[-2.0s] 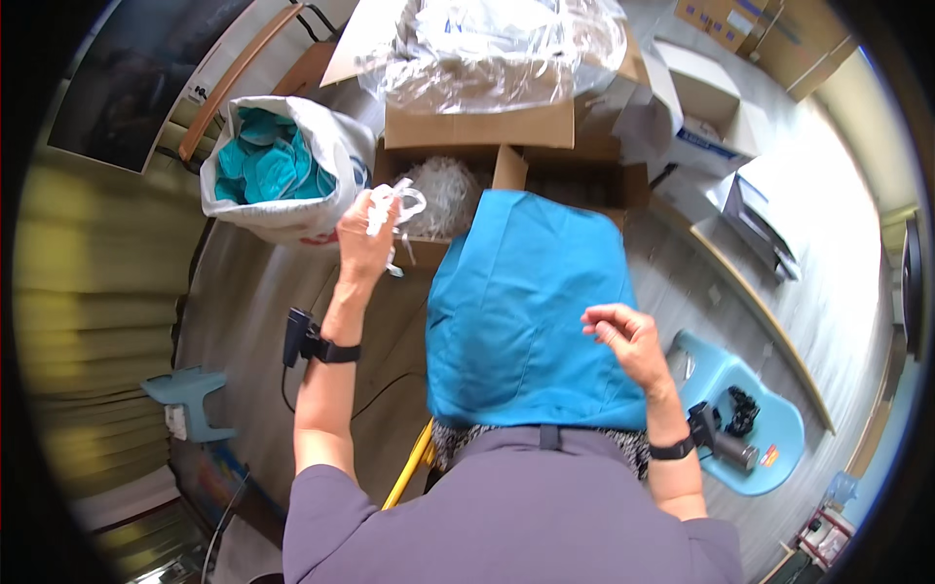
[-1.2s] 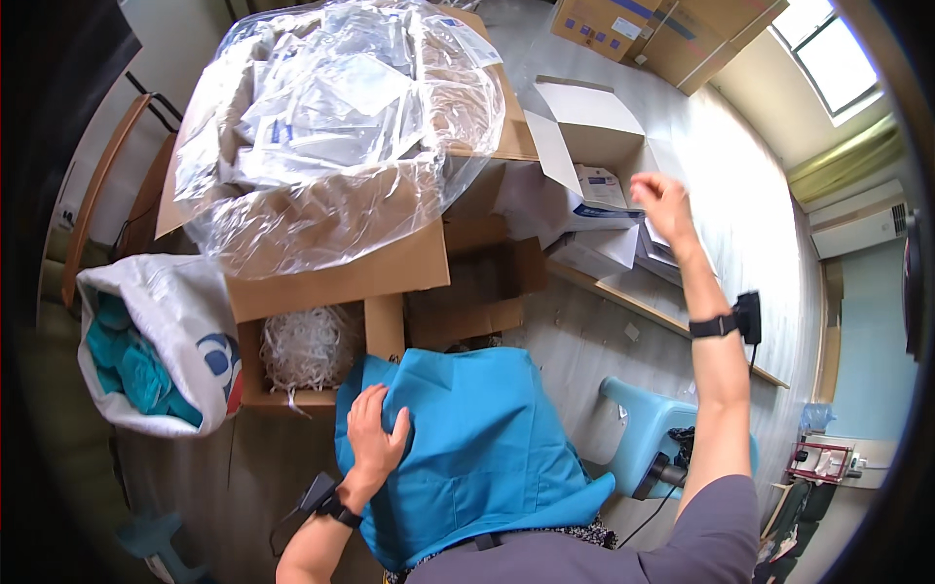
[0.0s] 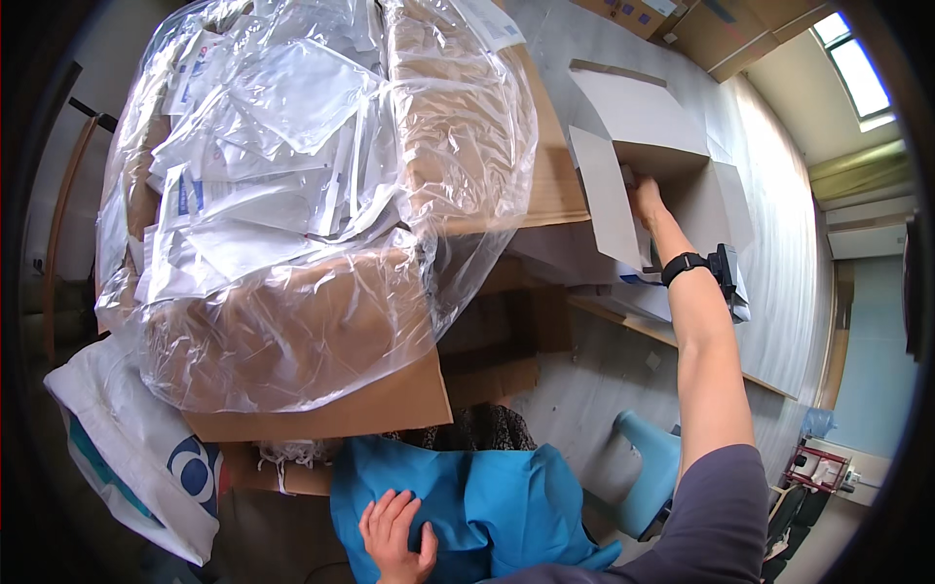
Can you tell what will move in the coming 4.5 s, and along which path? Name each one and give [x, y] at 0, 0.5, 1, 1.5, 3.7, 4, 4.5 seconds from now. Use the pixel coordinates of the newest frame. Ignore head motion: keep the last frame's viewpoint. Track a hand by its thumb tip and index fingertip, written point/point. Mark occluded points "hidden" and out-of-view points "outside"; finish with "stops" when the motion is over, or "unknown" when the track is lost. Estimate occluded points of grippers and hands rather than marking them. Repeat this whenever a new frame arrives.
stack of white mask packets: [628, 178] [733, 232] [514, 583] [496, 579] outside stops
left hand: [425, 528]/[416, 504] [434, 524]/[429, 509] outside/[495, 564] outside outside outside outside
right hand: [617, 189]/[619, 171] [764, 224]/[777, 206] [555, 569]/[554, 552] [519, 575]/[534, 556] [525, 567]/[532, 569] [527, 575]/[529, 575] [477, 578]/[478, 558]

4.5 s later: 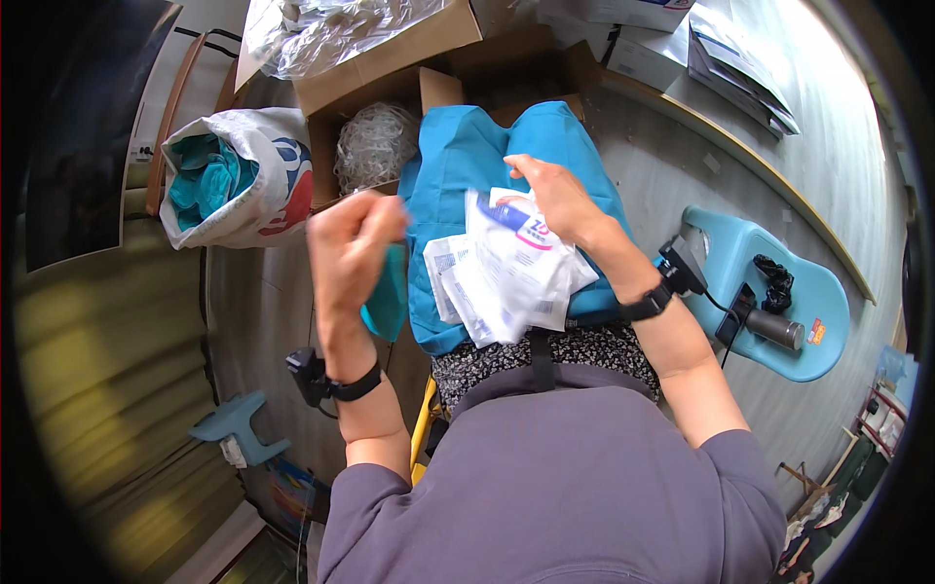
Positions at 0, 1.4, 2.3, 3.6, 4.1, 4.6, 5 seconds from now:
stack of white mask packets: [465, 277] [465, 277] [465, 277] [541, 270] [513, 267] [472, 263] [475, 263]
white mask packet: [514, 263] [621, 259] [587, 332] [622, 338] [599, 341] [604, 318] [615, 316]
teal folded face mask: hidden hidden hidden hidden hidden [535, 270] [498, 260]
teal folded face mask: hidden [528, 257] [490, 243] [487, 284] [495, 299] [472, 371] [417, 335]
teal folded face mask: [386, 292] [493, 350] [440, 313] hidden hidden hidden hidden
left hand: [395, 208]/[404, 213] [492, 286]/[481, 289] [450, 231]/[435, 206] [525, 242]/[517, 222] [531, 245]/[526, 243] [465, 327]/[458, 333] [475, 278]/[463, 263]
right hand: [509, 204]/[511, 177] [590, 148]/[593, 165] [540, 263]/[532, 240] [568, 241]/[567, 215] [543, 230]/[566, 247] [564, 181]/[579, 207] [550, 195]/[577, 218]

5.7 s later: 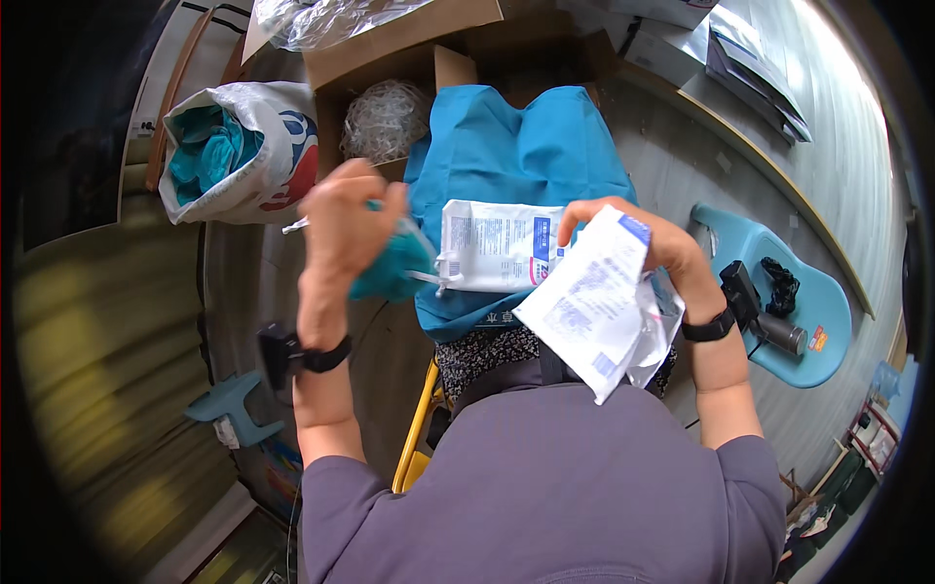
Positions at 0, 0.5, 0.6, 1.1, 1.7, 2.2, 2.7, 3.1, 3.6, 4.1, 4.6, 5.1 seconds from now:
stack of white mask packets: [501, 245] [554, 238] [552, 257] [594, 268] [629, 292] [578, 326] [655, 121] outside outside outside outside hidden
white mask packet: [653, 333] [620, 335] [612, 336] hidden hidden hidden hidden hidden hidden hidden hidden hidden
teal folded face mask: hidden hidden hidden hidden [473, 203] [519, 200] [366, 163] [519, 194] [510, 182] [512, 177] [530, 172] [539, 177]
teal folded face mask: [394, 251] [440, 246] [435, 240] [467, 251] [446, 283] [475, 306] [399, 253] [489, 277] [495, 268] [502, 258] [508, 250] [519, 264]
left hand: [396, 188]/[381, 201] [537, 217]/[533, 208] [543, 216]/[536, 209] [566, 243]/[562, 243] [393, 209]/[414, 214] [482, 222]/[458, 179] [354, 190]/[374, 178] [489, 204]/[502, 199] [483, 193]/[497, 193] [484, 190]/[498, 189] [496, 182]/[508, 187] [501, 182]/[502, 201]
right hand: [581, 267]/[577, 246] [570, 222]/[568, 192] [566, 212]/[567, 199] [565, 163]/[573, 181] [598, 248]/[582, 187] [528, 256]/[539, 256] [689, 94]/[670, 90] outside outside outside [545, 133]/[533, 106] [624, 141]/[625, 112]

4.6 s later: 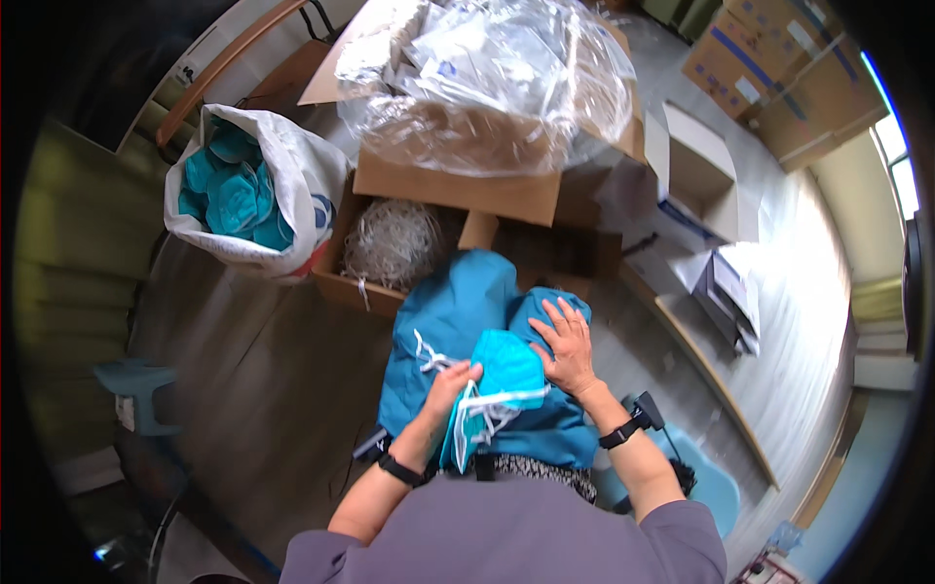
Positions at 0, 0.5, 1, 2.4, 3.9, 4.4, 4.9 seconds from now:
teal folded face mask: [508, 368] [516, 383] [616, 364] [581, 411] [590, 451] [545, 460] [537, 461]
teal folded face mask: [467, 426] [477, 449] [504, 464] [504, 464] [504, 464] [504, 464] [482, 406]
left hand: [478, 367]/[485, 372] [486, 379]/[480, 394] [520, 389]/[520, 364] [554, 388]/[566, 412] [501, 471]/[491, 490] [480, 436]/[501, 448] [442, 402]/[449, 407]
right hand: [534, 342]/[536, 314] [593, 371]/[605, 348] [618, 385]/[614, 381] [619, 383]/[635, 359] [665, 360]/[666, 373] [605, 412]/[602, 408] [519, 407]/[515, 393]

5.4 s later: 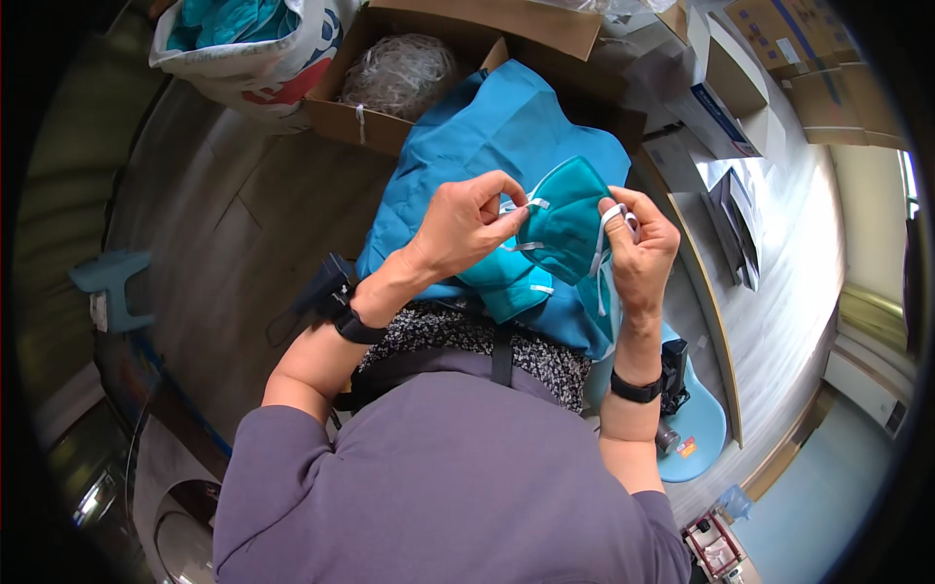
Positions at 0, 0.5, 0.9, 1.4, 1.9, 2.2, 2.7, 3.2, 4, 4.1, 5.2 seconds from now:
teal folded face mask: [596, 299] [602, 278] [605, 262] [553, 266] [567, 239] [626, 247] [647, 249] [660, 247] [583, 285] [581, 282] hidden
teal folded face mask: [564, 219] [613, 230] [532, 201] [518, 193] [520, 197] [595, 233] [590, 255] [586, 275] hidden hidden hidden
teal folded face mask: [494, 266] [494, 266] [494, 266] [494, 266] [494, 266] [494, 266] [494, 266] [494, 266] [561, 197] [562, 194] [567, 159]
left hand: [525, 220]/[521, 203] [462, 247]/[457, 240] [488, 194]/[489, 220] [532, 212]/[524, 249] [548, 253]/[523, 280] [541, 261]/[511, 294] [485, 240]/[489, 270] [432, 211]/[416, 238] [505, 205]/[502, 214] [506, 206]/[504, 217] [508, 208]/[507, 243]
right hand: [602, 203]/[602, 194] [640, 196]/[637, 187] [625, 197]/[621, 163] [545, 224]/[548, 221] [571, 229]/[607, 256] [657, 195]/[679, 239] [663, 190]/[675, 221] [594, 220]/[581, 226] [581, 212]/[570, 214] [583, 210]/[572, 215] [526, 220]/[513, 177]

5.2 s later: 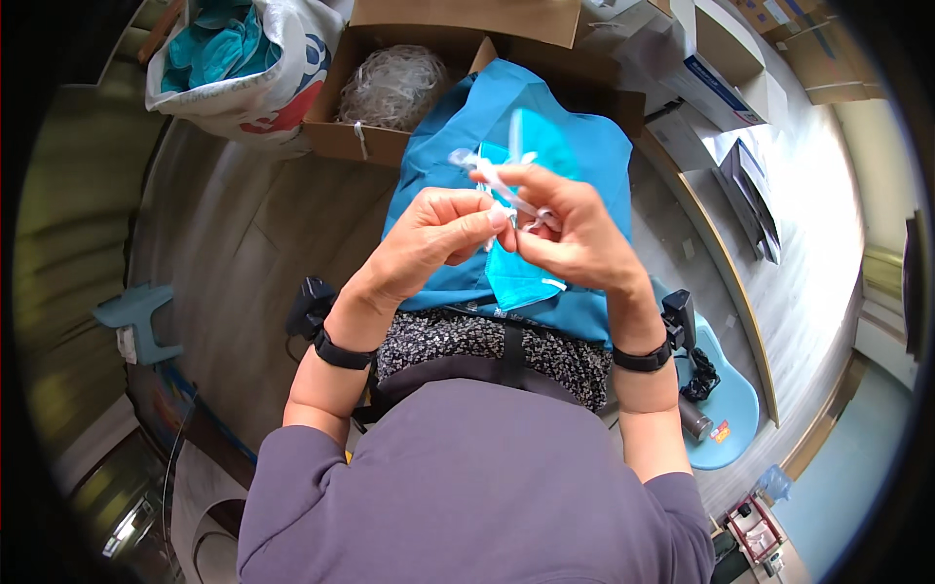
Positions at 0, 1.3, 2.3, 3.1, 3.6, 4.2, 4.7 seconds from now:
teal folded face mask: hidden [582, 257] [610, 266] [598, 251] [588, 255] [617, 254] [607, 257]
teal folded face mask: hidden [561, 208] [589, 213] [542, 212] [559, 227] hidden hidden
teal folded face mask: [533, 153] [517, 167] [569, 181] hidden hidden hidden hidden
teal folded face mask: [522, 277] [522, 277] [525, 253] [573, 139] [565, 135] [627, 153] [600, 159]
left hand: [500, 209]/[504, 244] [513, 230]/[526, 255] [495, 253]/[488, 260] [502, 161]/[501, 141] [546, 197]/[544, 195] [414, 143]/[410, 141] [369, 129]/[360, 120]
right hand: [522, 218]/[504, 177] [645, 185]/[609, 180] [642, 188]/[627, 196] [596, 192]/[601, 207] [593, 180]/[603, 214] [672, 178]/[651, 201] [646, 188]/[634, 220]

